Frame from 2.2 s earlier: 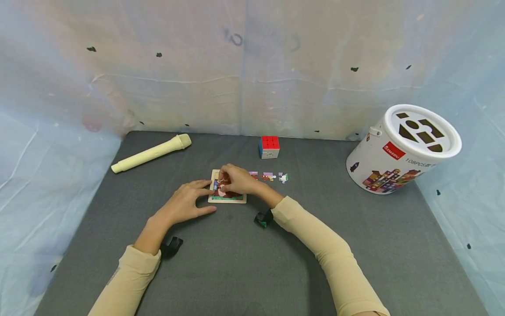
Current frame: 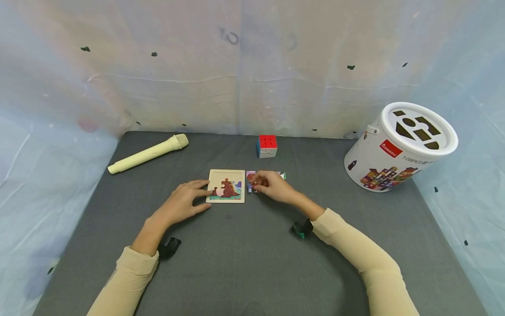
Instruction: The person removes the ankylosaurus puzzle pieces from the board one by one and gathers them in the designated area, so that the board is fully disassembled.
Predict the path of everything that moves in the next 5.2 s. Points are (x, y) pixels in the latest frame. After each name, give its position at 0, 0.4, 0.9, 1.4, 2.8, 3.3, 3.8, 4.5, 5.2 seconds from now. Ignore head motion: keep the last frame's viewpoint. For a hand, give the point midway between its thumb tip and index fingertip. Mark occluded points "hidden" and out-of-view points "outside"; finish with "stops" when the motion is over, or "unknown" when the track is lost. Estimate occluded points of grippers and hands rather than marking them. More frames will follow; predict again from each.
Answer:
right hand: (249, 187) (250, 189) (251, 190) (251, 191) (253, 192) (246, 189) (223, 188) stops

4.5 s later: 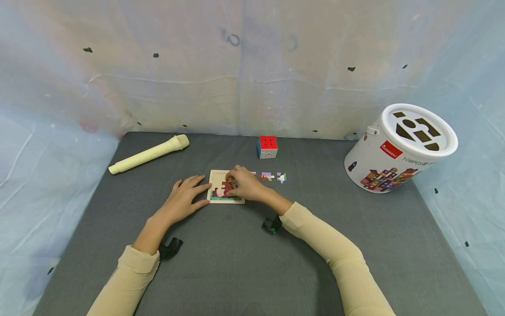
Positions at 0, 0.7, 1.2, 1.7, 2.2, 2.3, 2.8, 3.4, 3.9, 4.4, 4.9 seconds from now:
red-brown dinosaur body puzzle piece: (226, 186) (226, 186) (227, 186) (226, 186) (227, 184) (226, 184) (227, 183) (230, 179) (257, 178) (268, 190) (268, 189)
right hand: (222, 188) (222, 188) (221, 186) (221, 188) (222, 183) (222, 182) (222, 181) (225, 177) (253, 176) (263, 184) (262, 191)

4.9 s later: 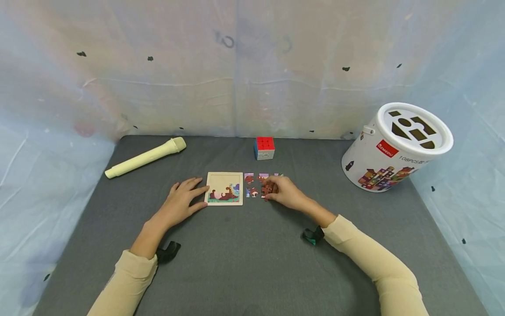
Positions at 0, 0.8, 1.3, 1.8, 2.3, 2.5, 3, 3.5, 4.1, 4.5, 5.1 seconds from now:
right hand: (260, 192) (258, 192) (259, 194) (258, 194) (258, 194) (258, 194) (257, 194) (236, 189) (230, 191) stops

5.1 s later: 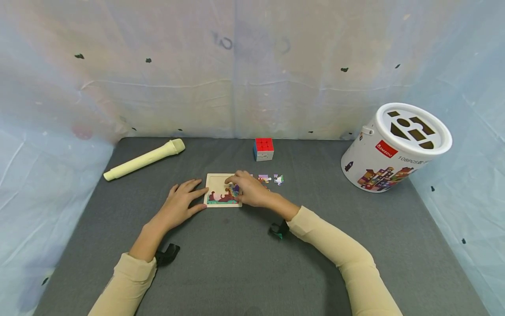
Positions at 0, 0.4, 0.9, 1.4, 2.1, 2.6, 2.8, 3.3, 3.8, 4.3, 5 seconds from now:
purple and blue puzzle edge piece: (235, 189) (234, 189) (234, 188) (234, 187) (272, 187) (282, 191) stops
right hand: (226, 192) (226, 195) (226, 194) (228, 190) (268, 188) (278, 193) stops

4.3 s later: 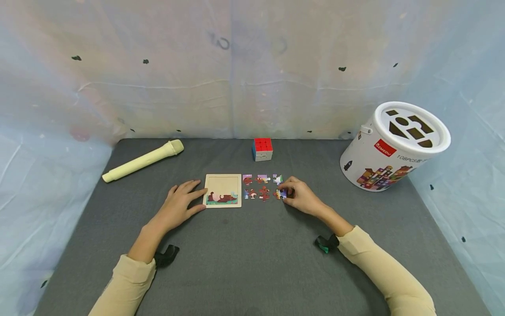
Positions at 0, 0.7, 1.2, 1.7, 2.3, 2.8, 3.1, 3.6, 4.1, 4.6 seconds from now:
right hand: (277, 195) (278, 196) (278, 196) (277, 195) (277, 195) (248, 186) (220, 192) (207, 193) stops

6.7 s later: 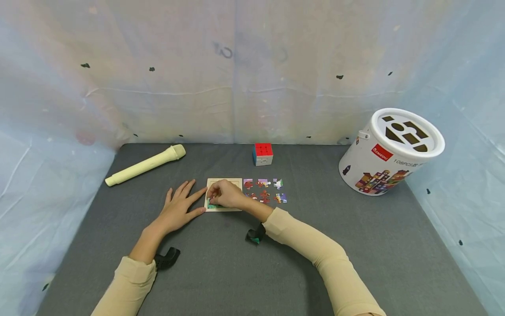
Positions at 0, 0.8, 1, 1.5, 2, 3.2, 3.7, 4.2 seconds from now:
green and brown puzzle corner piece: (213, 203) (213, 202) (214, 202) (220, 196) (245, 205) (252, 213) stops
right hand: (205, 201) (206, 198) (207, 198) (214, 191) (238, 202) (243, 215) stops

